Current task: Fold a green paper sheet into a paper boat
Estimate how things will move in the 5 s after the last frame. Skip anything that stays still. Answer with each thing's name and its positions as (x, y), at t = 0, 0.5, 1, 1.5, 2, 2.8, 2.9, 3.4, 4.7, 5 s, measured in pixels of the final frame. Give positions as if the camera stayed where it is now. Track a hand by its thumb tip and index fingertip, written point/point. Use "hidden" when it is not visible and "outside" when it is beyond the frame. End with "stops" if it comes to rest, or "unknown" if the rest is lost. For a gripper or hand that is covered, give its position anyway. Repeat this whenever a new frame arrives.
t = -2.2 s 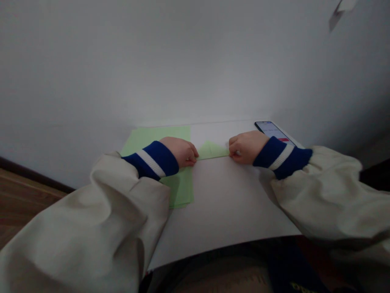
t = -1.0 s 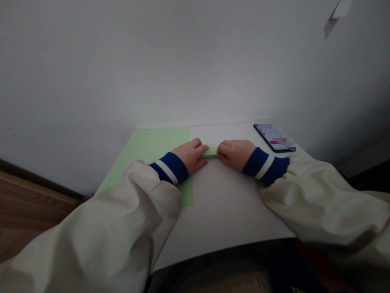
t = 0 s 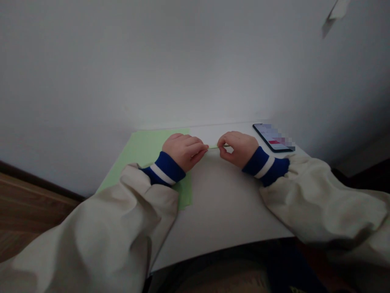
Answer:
folded green paper boat: (213, 147) (210, 144) (208, 141) (212, 146) (209, 147) (207, 147) (207, 146) (207, 145) (206, 144) (202, 141)
left hand: (206, 149)/(205, 150) (200, 145)/(200, 144) (198, 142)/(197, 143) (203, 148)/(206, 146) (204, 149)/(201, 151) (190, 151)/(187, 152) (190, 150)/(189, 150) (198, 147)/(196, 140) (207, 154)/(207, 130) (208, 153)/(205, 127)
right hand: (223, 148)/(220, 148) (229, 142)/(227, 142) (231, 138)/(228, 137) (220, 146)/(219, 147) (216, 151)/(217, 150) (223, 143)/(222, 145) (223, 142)/(222, 144) (221, 147)/(222, 148) (216, 156)/(210, 137) (210, 158)/(204, 140)

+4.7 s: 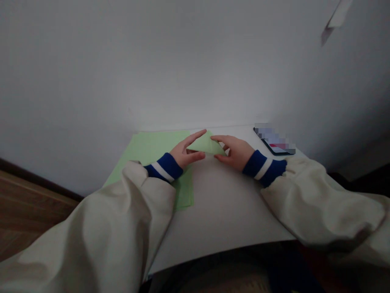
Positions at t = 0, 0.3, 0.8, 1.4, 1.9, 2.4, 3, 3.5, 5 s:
folded green paper boat: (207, 145) (203, 142) (204, 144) (204, 144) (207, 147) (212, 147) (215, 146) (213, 156) (209, 158)
left hand: (207, 154)/(208, 131) (209, 153)/(206, 128) (210, 155)/(206, 129) (210, 153)/(205, 130) (209, 153)/(207, 131) (208, 153)/(212, 132) (211, 157)/(213, 136) (203, 157)/(214, 137) (197, 161)/(207, 146)
right hand: (217, 157)/(211, 139) (210, 159)/(206, 141) (209, 160)/(204, 144) (209, 157)/(205, 145) (210, 155)/(209, 144) (218, 150)/(213, 139) (215, 148)/(212, 143) (215, 147)/(215, 149) (218, 155)/(209, 148)

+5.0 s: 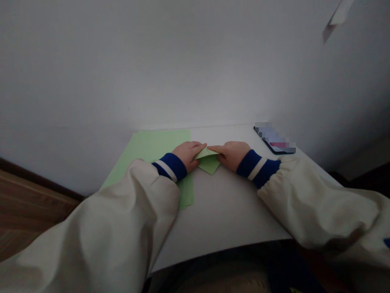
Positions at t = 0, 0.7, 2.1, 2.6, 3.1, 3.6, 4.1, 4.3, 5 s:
folded green paper boat: (208, 158) (210, 162) (208, 145) (209, 156) (209, 158) (208, 159) (212, 160) stops
left hand: (197, 160)/(207, 145) (204, 167)/(207, 149) (206, 152)/(203, 129) (205, 152)/(193, 160) (207, 155)/(192, 157) (205, 154)/(191, 159) (208, 161)/(209, 146) (208, 162)/(210, 146) (207, 159)/(210, 147)
right hand: (217, 154)/(208, 147) (219, 161)/(210, 153) (214, 151)/(216, 145) (212, 151)/(224, 158) (211, 152)/(222, 159) (213, 152)/(220, 155) (217, 151)/(218, 150) (219, 150)/(217, 150) (207, 167)/(210, 159)

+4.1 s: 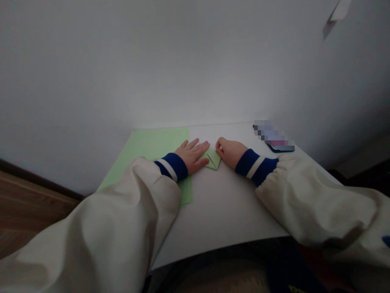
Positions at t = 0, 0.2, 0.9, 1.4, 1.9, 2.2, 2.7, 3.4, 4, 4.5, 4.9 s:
folded green paper boat: (211, 159) (212, 159) (212, 158) (211, 159) (208, 154) (209, 150) (209, 150) (211, 146) (209, 148) (209, 149) (210, 145)
left hand: (207, 159)/(209, 145) (208, 160)/(209, 145) (206, 157)/(209, 146) (208, 165)/(209, 148) (206, 163)/(202, 138) (204, 155)/(201, 132) (208, 150)/(205, 151) (205, 145)/(204, 144) (206, 148)/(206, 149) (204, 146)/(207, 143) (204, 145)/(207, 142)
right hand: (217, 149)/(217, 149) (218, 149)/(217, 149) (207, 166)/(210, 158) (209, 172)/(212, 157) (211, 165)/(210, 146) (213, 157)/(209, 135) (213, 149)/(212, 151) (217, 141)/(214, 142) (210, 149)/(210, 149) (213, 145)/(213, 144) (215, 143)/(212, 142)

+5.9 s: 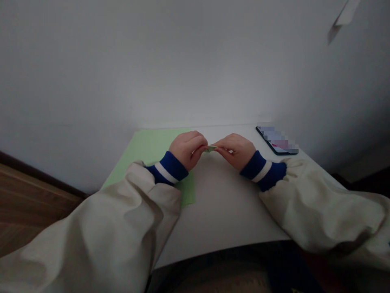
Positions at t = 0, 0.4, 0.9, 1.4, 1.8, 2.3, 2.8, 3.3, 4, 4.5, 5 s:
left hand: (207, 146)/(206, 149) (206, 146)/(203, 145) (204, 147)/(202, 149) (204, 142)/(205, 139) (210, 146)/(212, 144) (214, 149)/(214, 148) (214, 150)/(212, 149) (213, 149)/(211, 149) (211, 147)/(211, 150) (208, 144)/(207, 148) (208, 145)/(209, 147)
right hand: (214, 149)/(211, 148) (220, 144)/(217, 145) (221, 142)/(219, 145) (219, 145)/(217, 147) (215, 146)/(215, 147) (215, 148)/(215, 148) (214, 149)/(215, 150) (216, 148)/(216, 150) (219, 148)/(218, 151) (218, 146)/(217, 146) (216, 149)/(214, 148)

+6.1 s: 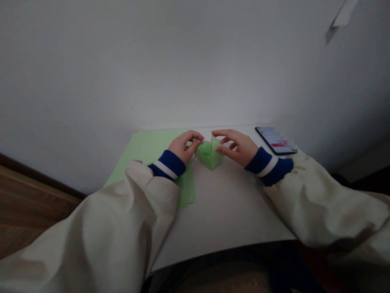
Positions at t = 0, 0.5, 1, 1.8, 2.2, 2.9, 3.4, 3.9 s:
left hand: (200, 141)/(202, 140) (197, 146)/(206, 145) (196, 149)/(203, 145) (192, 147)/(196, 145) (196, 148)/(195, 147) (197, 149)/(192, 153) (203, 152)/(198, 147) (202, 148)/(195, 149)
right hand: (219, 148)/(212, 135) (222, 148)/(219, 142) (227, 149)/(222, 146) (229, 147)/(229, 146) (230, 145)/(233, 146) (230, 146)/(236, 152) (227, 146)/(230, 146) (224, 147)/(229, 150)

